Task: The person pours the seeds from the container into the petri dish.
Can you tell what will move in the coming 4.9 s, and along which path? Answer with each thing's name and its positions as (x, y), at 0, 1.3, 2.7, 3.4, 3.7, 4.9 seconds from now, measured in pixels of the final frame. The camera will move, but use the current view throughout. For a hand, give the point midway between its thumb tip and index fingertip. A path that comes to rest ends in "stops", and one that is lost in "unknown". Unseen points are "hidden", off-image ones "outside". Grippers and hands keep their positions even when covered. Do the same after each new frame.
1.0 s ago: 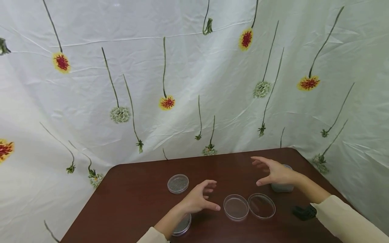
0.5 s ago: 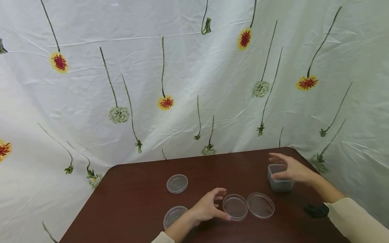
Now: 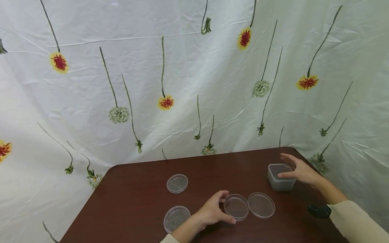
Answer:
square clear plastic seed container: (281, 178) (281, 177) (257, 173) (246, 180) (243, 182) (239, 187)
right hand: (271, 163) (272, 173) (249, 171) (237, 179) (236, 181) (231, 186)

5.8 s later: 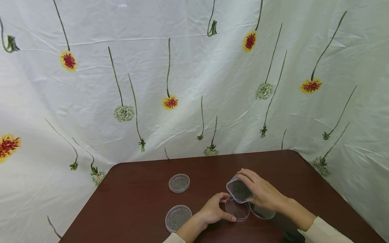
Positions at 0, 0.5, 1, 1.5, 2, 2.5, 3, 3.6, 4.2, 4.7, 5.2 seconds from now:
square clear plastic seed container: (240, 189) (240, 189) (239, 190) (239, 190) (239, 190) (239, 189) (242, 184) (243, 181) (246, 182) (257, 172) (271, 169)
right hand: (233, 189) (233, 189) (233, 189) (232, 190) (231, 191) (233, 186) (234, 182) (235, 180) (238, 177) (249, 168) (262, 166)

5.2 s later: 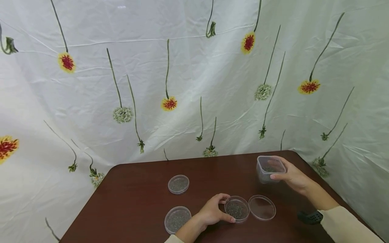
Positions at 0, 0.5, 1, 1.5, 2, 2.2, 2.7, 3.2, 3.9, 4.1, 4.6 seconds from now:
square clear plastic seed container: (270, 169) (279, 176) stops
right hand: (261, 167) (271, 171) (272, 173) (271, 174) (274, 169) (275, 165) (272, 160) (263, 163) (251, 180) (251, 187) (250, 195)

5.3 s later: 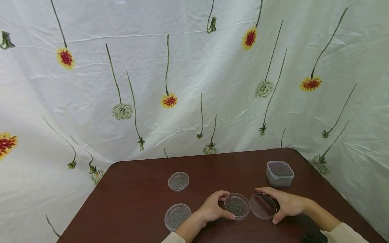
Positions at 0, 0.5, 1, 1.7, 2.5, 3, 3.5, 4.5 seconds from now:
clear round petri dish lid: (263, 206) (262, 204) (254, 197) (242, 197) (237, 203) stops
right hand: (254, 202) (253, 200) (245, 190) (230, 191) (226, 198) (229, 199) stops

